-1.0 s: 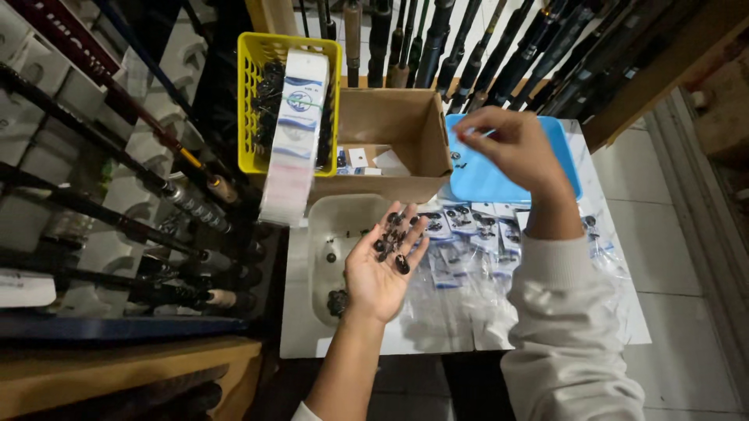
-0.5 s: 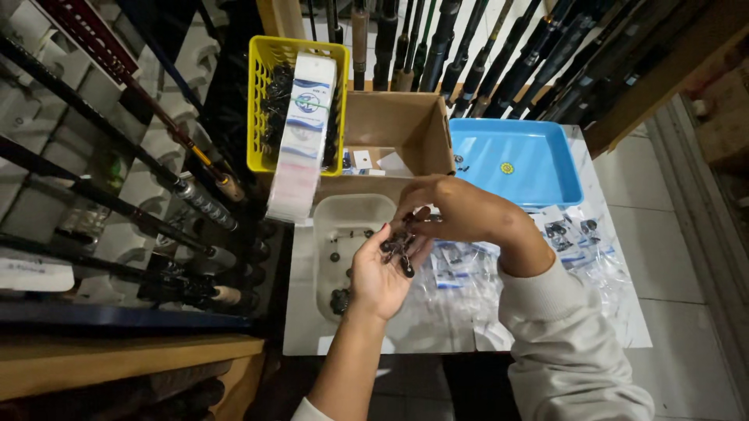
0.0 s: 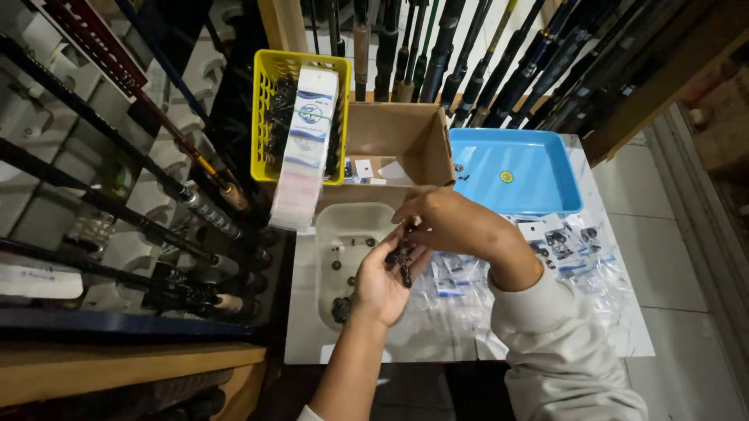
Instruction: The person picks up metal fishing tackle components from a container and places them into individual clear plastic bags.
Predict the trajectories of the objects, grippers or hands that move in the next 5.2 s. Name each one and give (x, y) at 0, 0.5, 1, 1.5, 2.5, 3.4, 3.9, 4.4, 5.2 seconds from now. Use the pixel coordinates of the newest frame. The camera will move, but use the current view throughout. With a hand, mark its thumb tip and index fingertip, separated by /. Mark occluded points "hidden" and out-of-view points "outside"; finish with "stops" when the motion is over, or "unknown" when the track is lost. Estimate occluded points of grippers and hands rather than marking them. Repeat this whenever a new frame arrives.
handful of dark metal tackle pieces: (400, 257) (397, 258) (398, 246) (397, 244) (390, 242) (398, 239) (399, 250) (394, 246) (388, 239)
small metal tackle piece: hidden hidden (407, 220) (419, 189) (468, 179) hidden hidden hidden hidden
black round tackle piece: hidden hidden hidden hidden hidden hidden hidden (380, 221) (410, 179)
left hand: (396, 235)/(405, 227) (396, 238)/(405, 219) (389, 230)/(401, 222) (382, 227)/(398, 219) (372, 229)/(392, 214) (382, 228)/(403, 207) (370, 223)/(400, 226) (376, 226)/(399, 222) (372, 223)/(397, 208)
right hand: (409, 235)/(398, 228) (410, 239)/(402, 228) (415, 212)/(411, 204) (439, 181)/(433, 171) (476, 175)/(468, 167) (442, 174)/(431, 166) (399, 238)/(387, 229) (396, 225)/(390, 216) (423, 187)/(424, 176)

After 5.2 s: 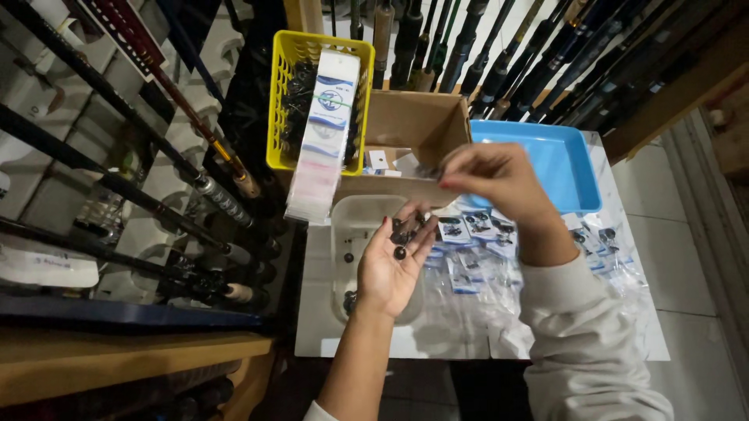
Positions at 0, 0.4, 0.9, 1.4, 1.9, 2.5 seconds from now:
handful of dark metal tackle pieces: (404, 234) (409, 234) (409, 234) (419, 247) (415, 240) (413, 239)
black round tackle piece: (431, 173) (507, 163) (477, 186) stops
black round tackle piece: hidden hidden hidden (419, 230) (471, 171) (481, 194)
left hand: (387, 217)/(413, 202) (397, 226)/(415, 203) (400, 227)/(417, 204) (392, 219)/(427, 215) (397, 222)/(427, 210) (401, 229)/(422, 209)
right hand: (443, 182)/(445, 170) (510, 165)/(516, 163) (481, 182)/(484, 182) (424, 225)/(413, 217) (471, 160)/(465, 154) (481, 181)/(485, 181)

